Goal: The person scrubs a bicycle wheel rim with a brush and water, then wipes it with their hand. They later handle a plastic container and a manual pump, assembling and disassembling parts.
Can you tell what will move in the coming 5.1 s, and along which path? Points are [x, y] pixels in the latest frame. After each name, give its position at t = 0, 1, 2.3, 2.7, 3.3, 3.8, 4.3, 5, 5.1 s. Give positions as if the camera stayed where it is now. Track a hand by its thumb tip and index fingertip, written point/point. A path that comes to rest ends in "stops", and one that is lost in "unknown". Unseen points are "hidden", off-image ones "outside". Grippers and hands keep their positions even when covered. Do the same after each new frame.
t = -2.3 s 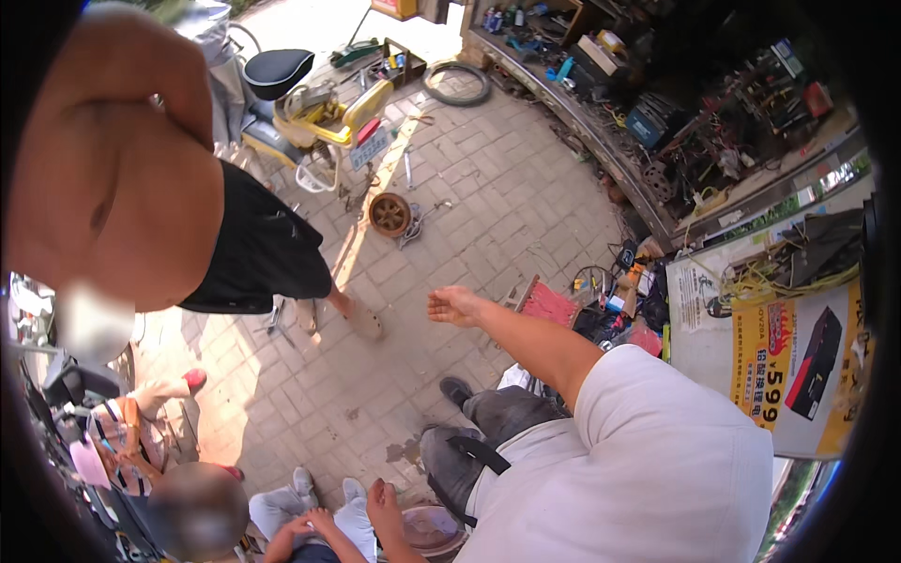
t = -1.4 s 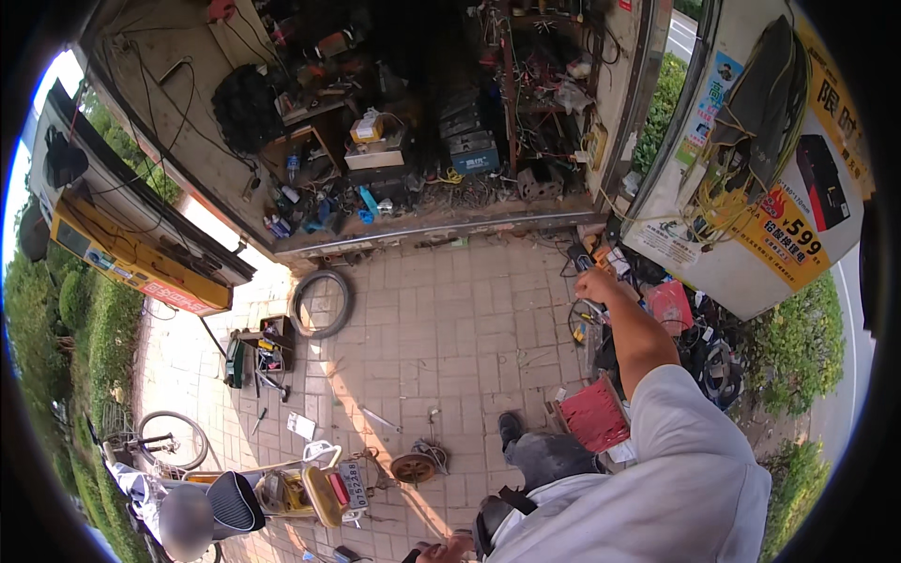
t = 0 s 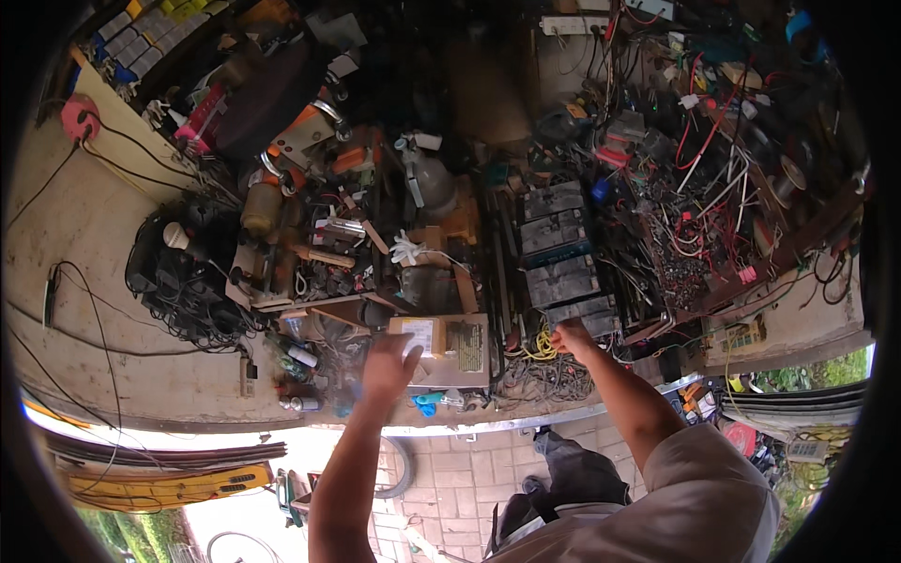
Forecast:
translucent plastic sprayer bottle: [432, 189] [423, 175] outside [653, 518] [638, 491] stops
grey sprayer pump head with blue knob and tube: [414, 155] [420, 135] outside [663, 547] [640, 497] stops
left hand: [418, 350]/[410, 337] [424, 298]/[414, 291] [684, 510]/[677, 511] [647, 486]/[637, 489] [619, 487]/[642, 479] [622, 491]/[641, 484] [622, 488]/[642, 482] [643, 484]/[644, 479] [641, 483]/[644, 479]
right hand: [555, 323]/[554, 334] [446, 172]/[457, 171] outside [640, 544]/[634, 547] [621, 493]/[617, 495] [618, 493]/[618, 495] [614, 492]/[618, 493] [618, 497]/[636, 501] [617, 500]/[636, 501]

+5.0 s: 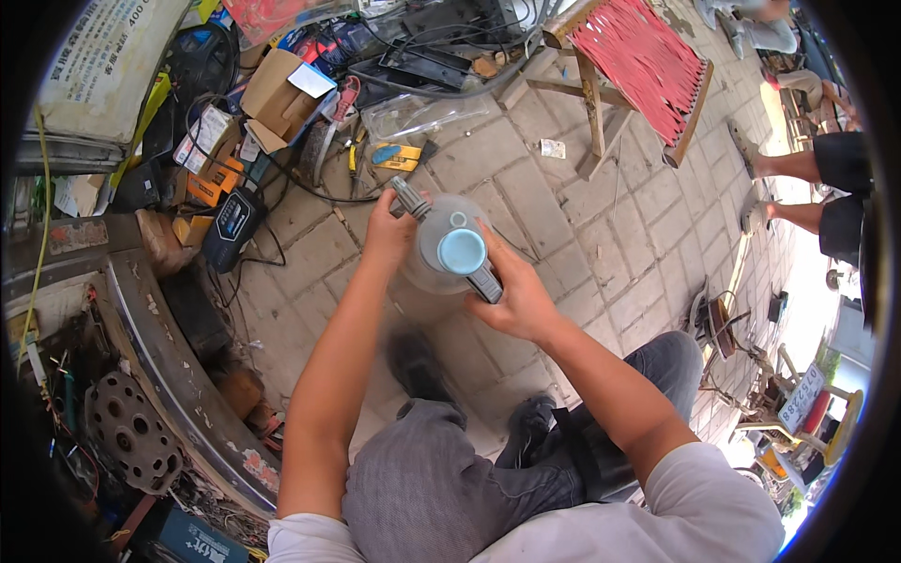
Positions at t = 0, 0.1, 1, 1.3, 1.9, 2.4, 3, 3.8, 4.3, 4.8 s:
translucent plastic sprayer bottle: [441, 246] [445, 245] [486, 233] [480, 234] [458, 227] [403, 233] [385, 252] [412, 253] [398, 261] [398, 261]
grey sprayer pump head with blue knob and tube: [455, 239] [458, 246] [571, 215] [569, 214] [545, 200] [433, 228] [393, 220] [390, 234] [401, 234] [401, 234]
left hand: [427, 199]/[416, 193] [426, 205]/[416, 197] [442, 235]/[404, 227] [421, 208]/[417, 233] [396, 189]/[396, 213] [350, 172]/[359, 175] [375, 308]/[385, 292] [428, 253]/[362, 206] [432, 398]/[444, 383] [433, 377]/[441, 350]
right hand: [475, 298]/[480, 218] [485, 297]/[479, 220] [569, 229]/[563, 239] [560, 232]/[558, 240] [532, 242]/[536, 250] [477, 262]/[463, 209] [469, 199]/[480, 172] [406, 234]/[361, 214] [502, 188]/[510, 170] [503, 194]/[511, 179]

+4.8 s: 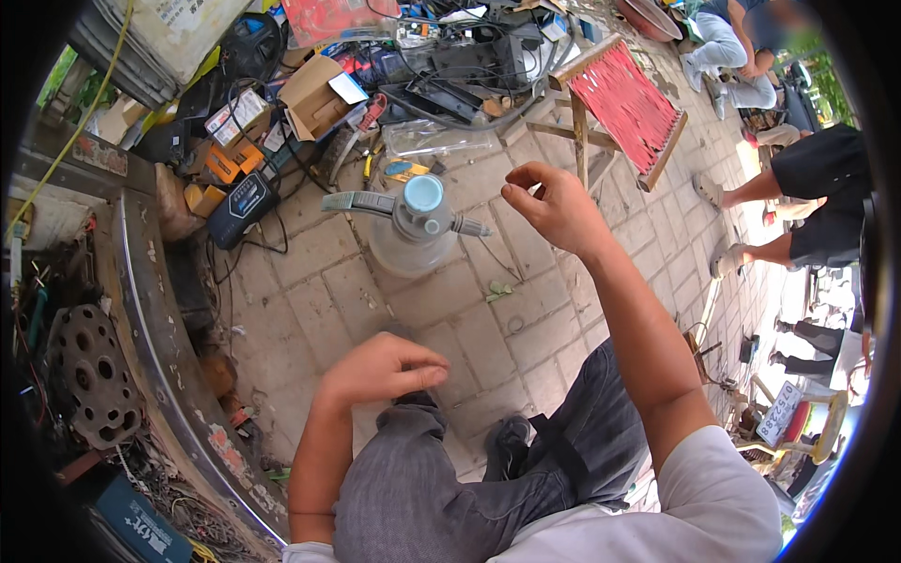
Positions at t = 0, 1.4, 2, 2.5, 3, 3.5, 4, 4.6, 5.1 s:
translucent plastic sprayer bottle: [411, 243] [409, 242] [407, 234] [410, 237] [428, 244] [425, 219] [425, 223] [386, 227] [294, 239]
grey sprayer pump head with blue knob and tube: [421, 213] [416, 207] [419, 208] [426, 205] [420, 182] [415, 160] [593, 78] [658, 171] [622, 168]
left hand: [428, 354]/[436, 332] [412, 270]/[364, 225] [414, 272]/[362, 220] [416, 273]/[365, 221] [405, 257]/[368, 212] [426, 202]/[406, 159] [440, 171]/[412, 116] [361, 235]/[331, 202] [272, 244]/[241, 221]
right hand: [508, 189]/[514, 183] [487, 258]/[480, 249] [417, 157]/[453, 171] [471, 209]/[478, 204] [423, 243]/[423, 221] [455, 192]/[437, 141] [628, 125]/[630, 106] [675, 207]/[659, 197] [641, 203]/[619, 199]

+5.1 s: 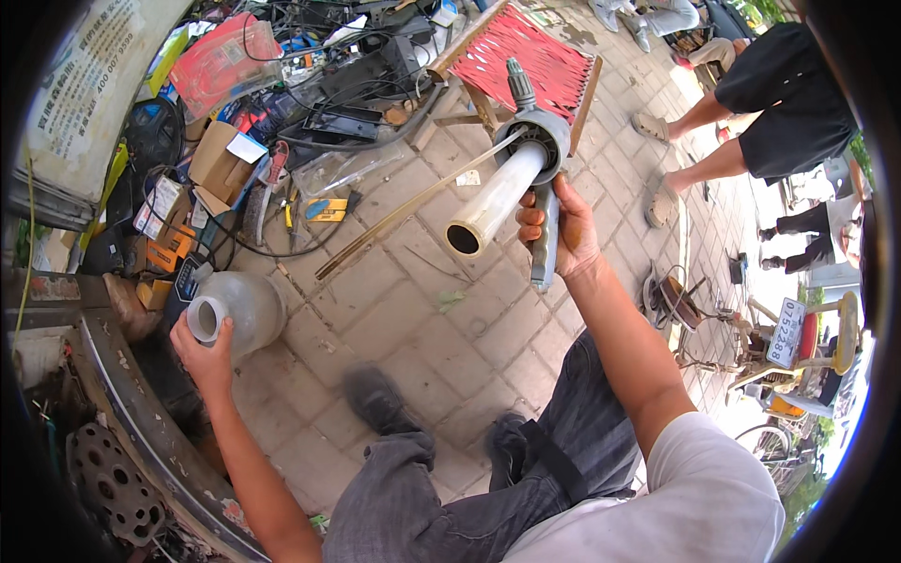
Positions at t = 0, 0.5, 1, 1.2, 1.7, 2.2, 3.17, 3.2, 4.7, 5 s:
grey sprayer pump head with blue knob and tube: [532, 144] [467, 268] [454, 333] [439, 325] [488, 332] [483, 327] [477, 331] [478, 332] [495, 327] [495, 328]
left hand: [220, 322]/[188, 309] [346, 247]/[377, 214] [357, 268]/[364, 262] [339, 259]/[345, 254] [439, 283]/[415, 269] [464, 314]/[445, 296] [392, 285]/[351, 235] [391, 287]/[349, 239] [431, 333]/[390, 300] [412, 327]/[374, 291]
right hand: [564, 174]/[538, 178] [459, 323]/[455, 280] [495, 376]/[482, 355] [526, 366]/[496, 344] [528, 311]/[487, 336] [491, 323]/[475, 323] [479, 359]/[472, 324] [480, 359]/[472, 323] [492, 336]/[487, 311] [493, 344]/[484, 316]

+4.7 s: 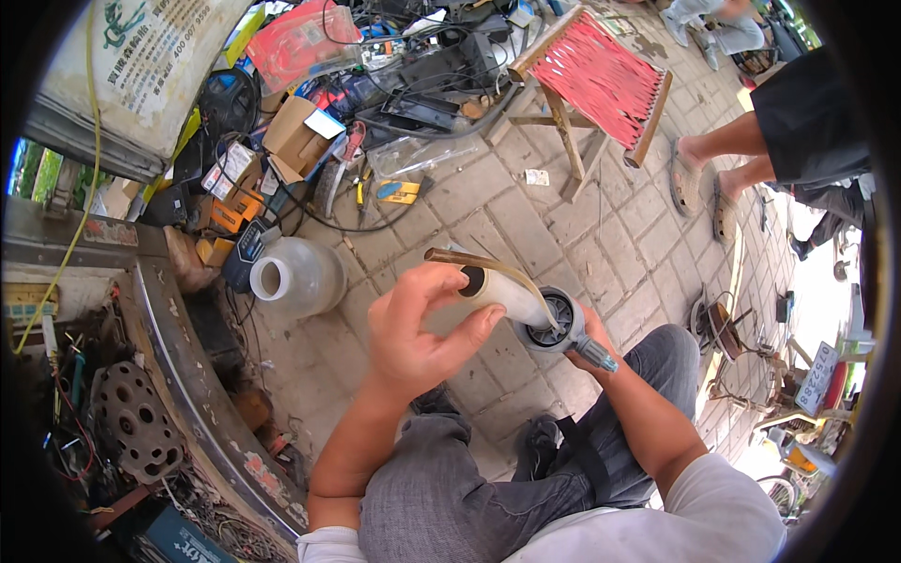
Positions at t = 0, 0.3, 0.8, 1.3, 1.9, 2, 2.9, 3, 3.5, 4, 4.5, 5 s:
grey sprayer pump head with blue knob and tube: [549, 320] [549, 321] [542, 312] [558, 303] [528, 280] [538, 278] [576, 270] [573, 265] [510, 263] [533, 243] [505, 253] [488, 250]
left hand: [493, 313]/[460, 277] [476, 305]/[446, 266] [443, 285]/[404, 241] [407, 282]/[377, 239] [424, 287]/[417, 247] [454, 296]/[453, 254] [508, 305]/[503, 277] [499, 291]/[496, 258] [371, 183]/[380, 167] [378, 196]/[381, 182] [402, 185]/[418, 201] [375, 165]/[402, 196]
right hand: [543, 331]/[542, 306] [542, 339]/[538, 311] [568, 335]/[559, 310] [589, 331]/[593, 312] [541, 296]/[536, 283] [545, 294]/[538, 284] [577, 280]/[566, 269] [576, 275]/[565, 265] [538, 312]/[539, 305] [592, 242]/[566, 238] [561, 278]/[551, 245] [576, 292]/[574, 241]

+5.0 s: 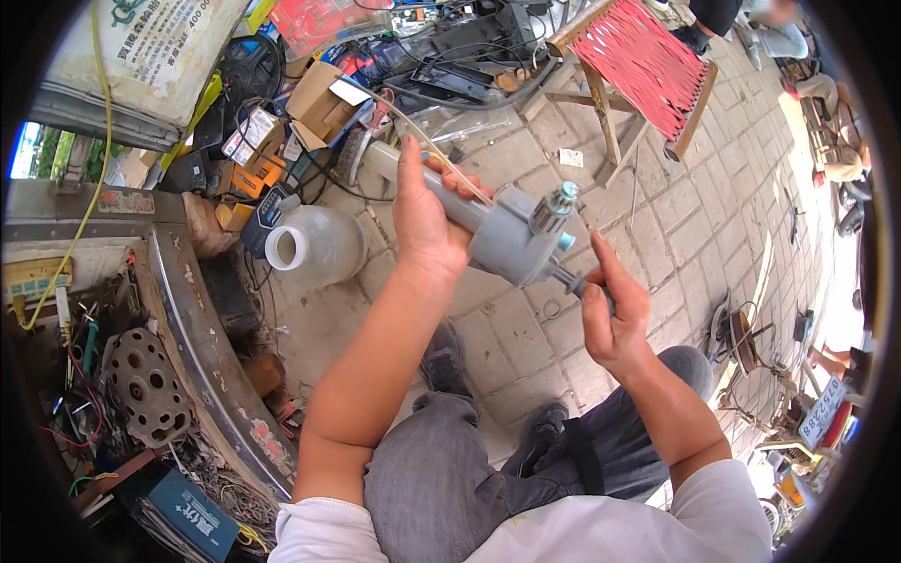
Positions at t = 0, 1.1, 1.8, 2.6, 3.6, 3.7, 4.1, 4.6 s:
grey sprayer pump head with blue knob and tube: [512, 236] [544, 278] [534, 284] [553, 295] [543, 287] [532, 293] [533, 286] [536, 295]
left hand: [396, 137]/[424, 171] [377, 193]/[426, 194] [350, 178]/[374, 180] [382, 204]/[426, 217] [377, 160]/[428, 173] [393, 162]/[425, 182] [416, 144]/[426, 176] [446, 161]/[440, 199]
right hand: [601, 290]/[605, 236] [583, 286]/[572, 260] [624, 322]/[601, 300] [589, 288]/[567, 260] [543, 339]/[530, 268] [536, 349]/[514, 299] [510, 327]/[525, 267] [536, 336]/[512, 294]

